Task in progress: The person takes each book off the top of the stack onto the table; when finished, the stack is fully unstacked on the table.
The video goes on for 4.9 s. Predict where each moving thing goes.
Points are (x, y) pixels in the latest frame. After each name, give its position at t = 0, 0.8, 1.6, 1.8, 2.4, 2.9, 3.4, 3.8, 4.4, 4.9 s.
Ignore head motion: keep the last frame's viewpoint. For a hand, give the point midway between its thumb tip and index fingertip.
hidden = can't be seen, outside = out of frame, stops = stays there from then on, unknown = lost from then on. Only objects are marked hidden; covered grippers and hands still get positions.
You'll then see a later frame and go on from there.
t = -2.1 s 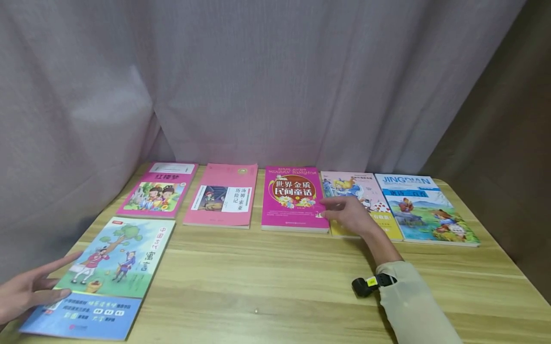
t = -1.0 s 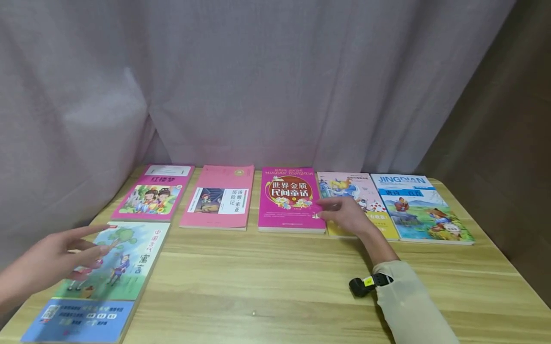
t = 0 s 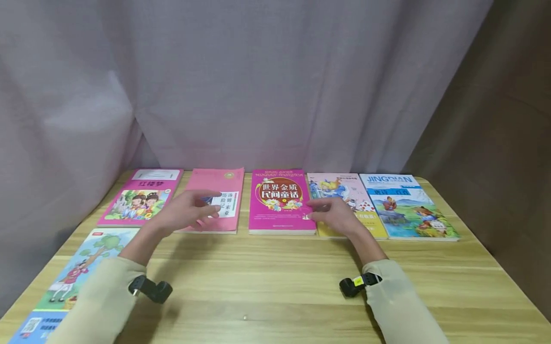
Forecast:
magenta folk tales book: (281, 200) (281, 200) (279, 198) (278, 199) (276, 200) (269, 204) (267, 207) (266, 207) (257, 197) (240, 200)
left hand: (231, 202) (260, 196) (269, 200) (268, 201) (265, 199) (255, 199) (251, 204) (250, 202) (244, 192) (223, 193)

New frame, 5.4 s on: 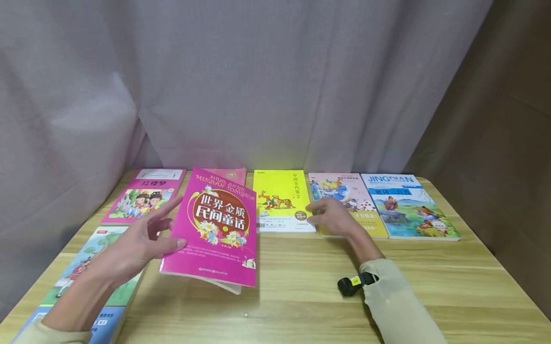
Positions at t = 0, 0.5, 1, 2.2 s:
magenta folk tales book: (215, 225) (203, 253) (197, 279) hidden
left hand: (196, 217) (181, 246) (172, 273) unknown

